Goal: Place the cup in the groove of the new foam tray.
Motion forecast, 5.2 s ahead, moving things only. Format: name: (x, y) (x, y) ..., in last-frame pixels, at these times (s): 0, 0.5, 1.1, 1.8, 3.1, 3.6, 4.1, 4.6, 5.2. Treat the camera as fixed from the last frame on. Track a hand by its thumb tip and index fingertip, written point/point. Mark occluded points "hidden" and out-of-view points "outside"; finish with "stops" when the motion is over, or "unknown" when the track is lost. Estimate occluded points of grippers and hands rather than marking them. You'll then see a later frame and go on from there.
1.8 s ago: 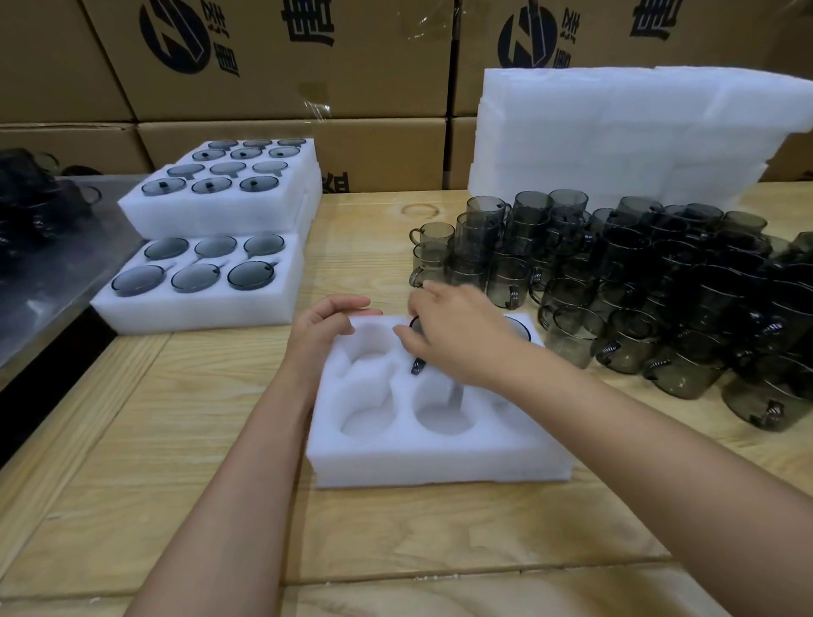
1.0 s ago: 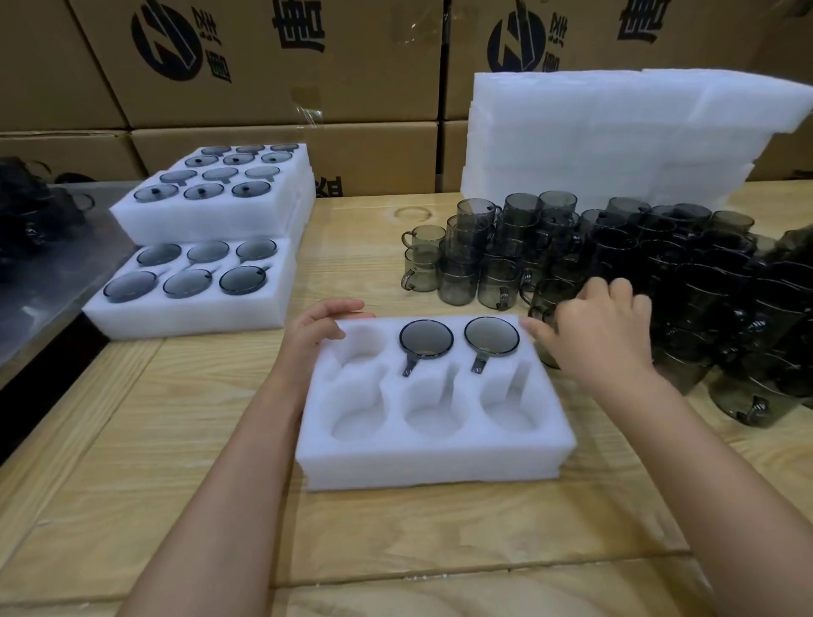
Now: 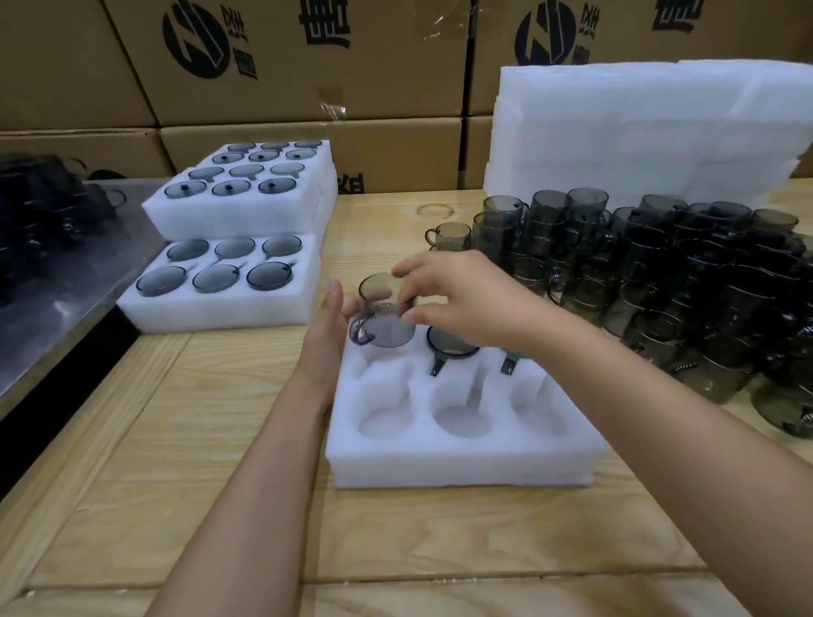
white foam tray: (462, 405) (459, 405) (460, 406) (468, 397) (467, 396) (484, 390) (484, 390) (483, 367) (483, 359)
smoky glass cup: (385, 310) (382, 334) (382, 347) (413, 305) stops
smoky glass cup: (652, 342) (652, 342) (652, 342) (646, 343) (568, 379) (559, 378) (560, 386) (565, 358) (565, 358)
smoky glass cup: (711, 369) (711, 369) (711, 369) (711, 369) (711, 369) (711, 369) (711, 369) (705, 370) (659, 374)
left hand: (357, 272)/(393, 295) (386, 299)/(395, 300) (381, 344)/(391, 296) (376, 330)/(389, 307) (372, 333)/(392, 310) (422, 280)/(435, 260) (593, 485)/(554, 327) (545, 437)/(552, 311) (579, 389)/(563, 304)
right hand: (401, 313)/(397, 312) (400, 332)/(398, 333) (370, 382)/(383, 312) (655, 355)/(658, 347) (528, 383)/(544, 323) (514, 394)/(526, 346) (556, 395)/(545, 317) (717, 381)/(717, 351) (639, 372)/(661, 379)

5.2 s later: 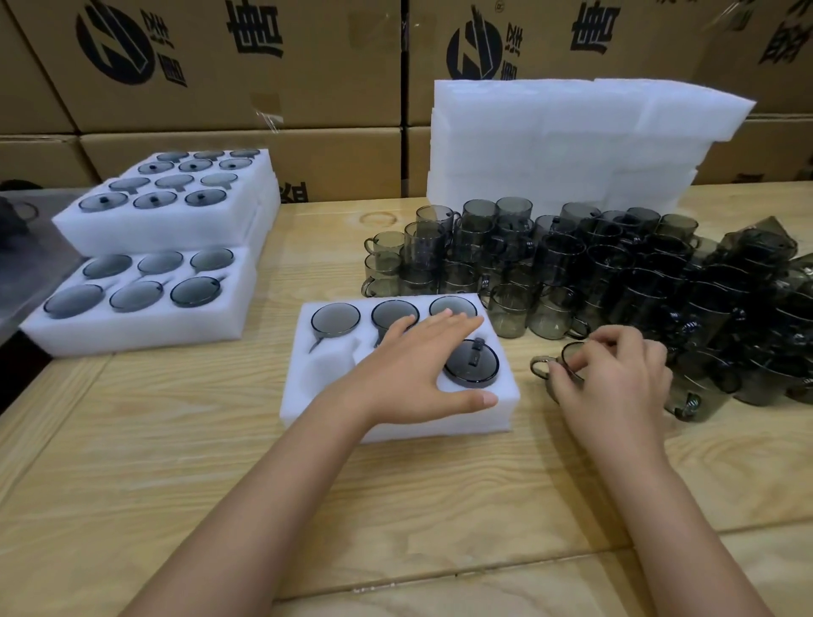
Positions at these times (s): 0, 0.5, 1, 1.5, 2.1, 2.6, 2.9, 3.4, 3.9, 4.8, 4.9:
smoky glass cup: (570, 371) (496, 305) (448, 348) (396, 349) (398, 361) (399, 375) stops
smoky glass cup: hidden hidden hidden hidden hidden (640, 297) (640, 297) (637, 289) (635, 299) (302, 349) (308, 348)
left hand: (493, 391)/(481, 311) (456, 314)/(478, 285) (413, 335)/(460, 312) (403, 374)/(396, 326) (411, 320)/(393, 337) (378, 310)/(367, 290) (336, 297)/(319, 271) (308, 335)/(305, 305) (321, 332)/(307, 304) (280, 290)/(311, 296) (298, 300)/(317, 291)
right hand: (554, 370)/(572, 376) (487, 279)/(480, 288) (486, 249)/(444, 288) (400, 282)/(390, 305) (394, 298)/(395, 317) (390, 312)/(408, 285) (394, 304)/(412, 292) (616, 297)/(640, 274) (624, 301)/(638, 302) (311, 364)/(319, 356) (324, 361)/(329, 356)

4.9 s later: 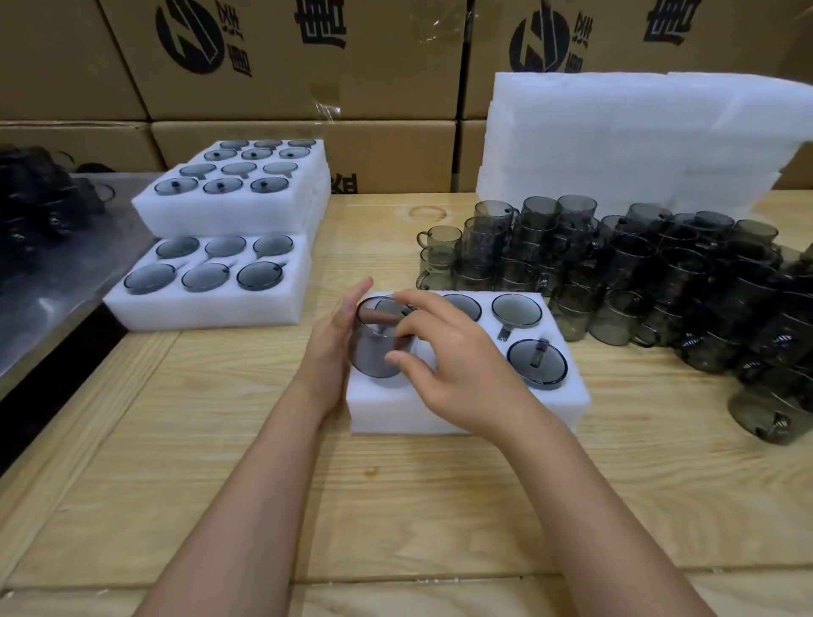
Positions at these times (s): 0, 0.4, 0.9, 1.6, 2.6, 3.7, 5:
white foam tray: (464, 363) (464, 362) (464, 363) (464, 363) (464, 363) (464, 363) (399, 310)
smoky glass cup: (460, 308) (460, 308) (460, 308) (460, 308) (460, 308) (460, 308) (411, 250)
smoky glass cup: (402, 308) (402, 308) (402, 308) (402, 308) (402, 308) (402, 308) (345, 237)
smoky glass cup: (536, 363) (536, 363) (536, 363) (536, 363) (536, 363) hidden (476, 328)
smoky glass cup: (460, 367) (460, 367) (460, 367) (460, 367) (460, 367) (460, 367) (396, 309)
smoky glass cup: (379, 337) (391, 348) (392, 357) (394, 361) (403, 362) hidden (324, 292)
left hand: (372, 289)/(380, 281) (365, 318)/(391, 315) (371, 336)/(378, 328) (366, 298)/(360, 272) (378, 302)/(369, 269) (444, 321)/(446, 287) (299, 285)/(300, 297)
right hand: (391, 351)/(397, 347) (403, 360)/(398, 352) (401, 373)/(407, 372) (385, 286)/(388, 284) (411, 291)/(412, 302) (469, 316)/(459, 287) (499, 319)/(497, 280)

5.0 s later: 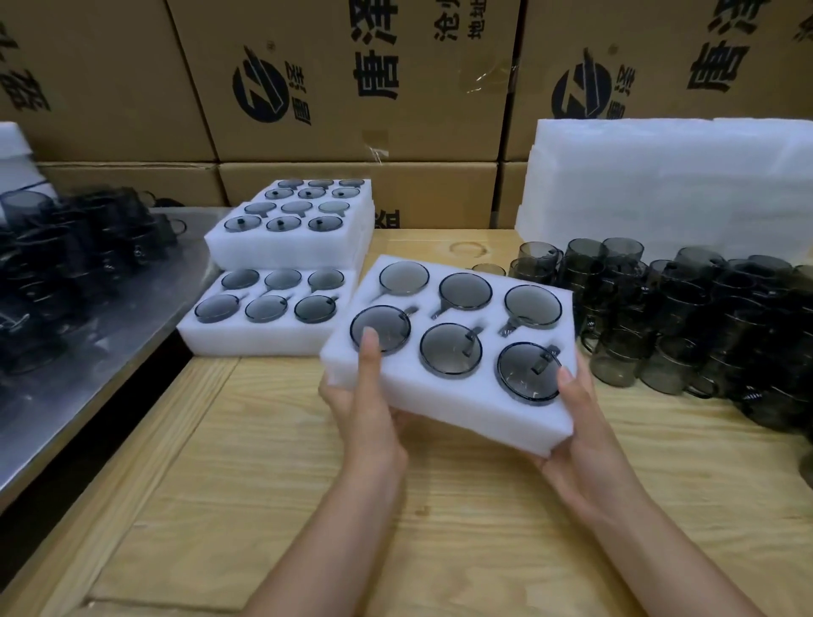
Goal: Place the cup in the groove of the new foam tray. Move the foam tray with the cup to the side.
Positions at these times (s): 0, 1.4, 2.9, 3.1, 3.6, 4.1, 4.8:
white foam tray: (451, 350) (257, 272) stops
white foam tray: (591, 146) (591, 146) (580, 120) (587, 83) (525, 321) (527, 443) (526, 440)
smoky glass cup: (465, 293) (272, 242) stops
smoky glass cup: (403, 279) (227, 242) stops
smoky glass cup: (530, 373) (306, 270) stops
smoky glass cup: (450, 350) (253, 268) stops
smoky glass cup: (380, 329) (200, 268) stops
left hand: (366, 327)/(357, 333) (363, 281)/(239, 247) (442, 371)/(422, 354) (441, 360)/(422, 342) (380, 335)/(393, 327) (446, 383)/(448, 348) (435, 371)/(440, 345)
right hand: (555, 366)/(550, 325) (492, 400)/(454, 400) (566, 159)/(592, 141) (564, 127)/(599, 114) (641, 413)/(646, 387) (642, 537)/(617, 472) (609, 358)/(617, 363)

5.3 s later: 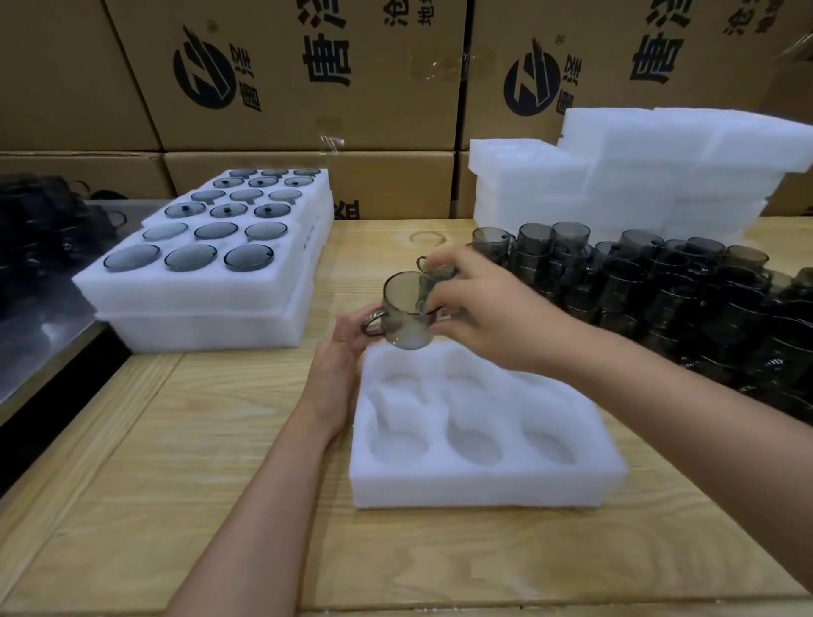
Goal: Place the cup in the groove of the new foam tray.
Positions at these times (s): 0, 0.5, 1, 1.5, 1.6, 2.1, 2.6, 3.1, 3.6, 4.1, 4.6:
smoky glass cup: (408, 309) (390, 325) (408, 362) (411, 371) (402, 361) stops
smoky glass cup: hidden hidden hidden (479, 265) (479, 265) (477, 263) (473, 257) (475, 339) (462, 348) (464, 358) (471, 366)
left hand: (358, 302)/(395, 309) (379, 330)/(375, 316) (372, 319)/(407, 335) (405, 356)/(403, 319) (405, 364)/(404, 315) (392, 368)/(403, 326) (381, 367)/(393, 330) (384, 369)/(396, 331) (384, 371)/(400, 336) (387, 339)/(400, 327) (527, 399)/(453, 322)
right hand: (430, 325)/(426, 319) (374, 318)/(374, 283) (403, 367)/(374, 330) (389, 346)/(376, 326) (384, 368)/(385, 325) (473, 258)/(479, 240) (471, 251)/(479, 257) (440, 329)/(451, 305) (424, 334)/(439, 307) (423, 338)/(441, 329) (438, 321)/(428, 305)

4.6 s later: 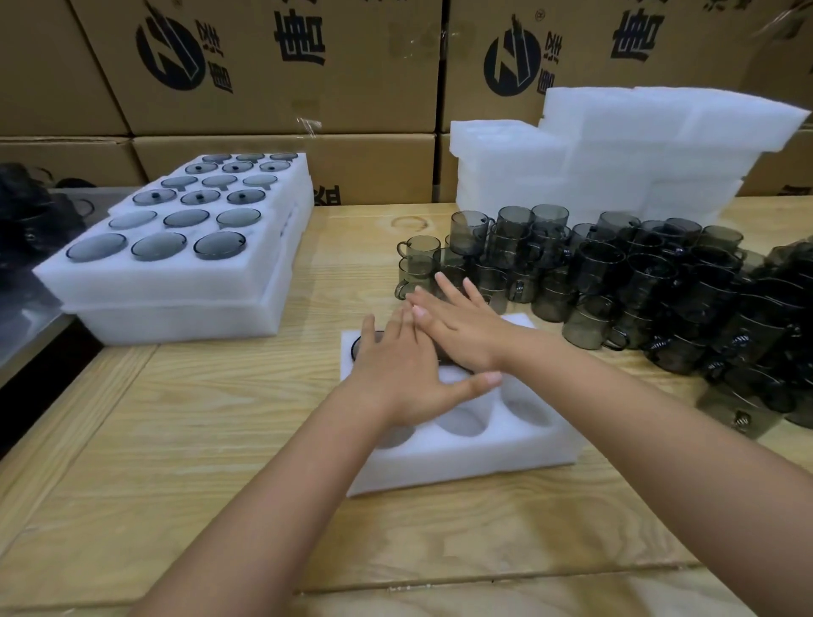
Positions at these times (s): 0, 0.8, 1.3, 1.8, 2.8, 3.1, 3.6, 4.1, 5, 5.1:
white foam tray: (460, 403) (460, 404) (448, 415) (446, 413) (447, 414) (447, 414) (458, 412) (460, 408) (463, 395) (463, 394)
smoky glass cup: (490, 291) (485, 294) (493, 296) (514, 333) (510, 350) (508, 355) (495, 343) stops
smoky glass cup: hidden hidden hidden hidden (605, 271) (605, 271) (598, 268) (585, 263) (390, 403) (388, 396)
left hand: (499, 381)/(430, 307) (369, 364)/(381, 323) (362, 349)/(377, 331) (363, 334)/(369, 322) (547, 410)/(501, 311) (400, 308)/(390, 271) (352, 348)/(374, 310) (357, 340)/(366, 308) (362, 316)/(374, 305) (361, 312)/(374, 305)
right hand: (414, 306)/(406, 291) (489, 276)/(483, 275) (479, 289)/(507, 307) (514, 345)/(537, 351) (468, 323)/(467, 296) (485, 304)/(483, 305) (593, 260)/(601, 258) (590, 247)/(586, 259) (406, 406)/(426, 403) (401, 401)/(419, 397)

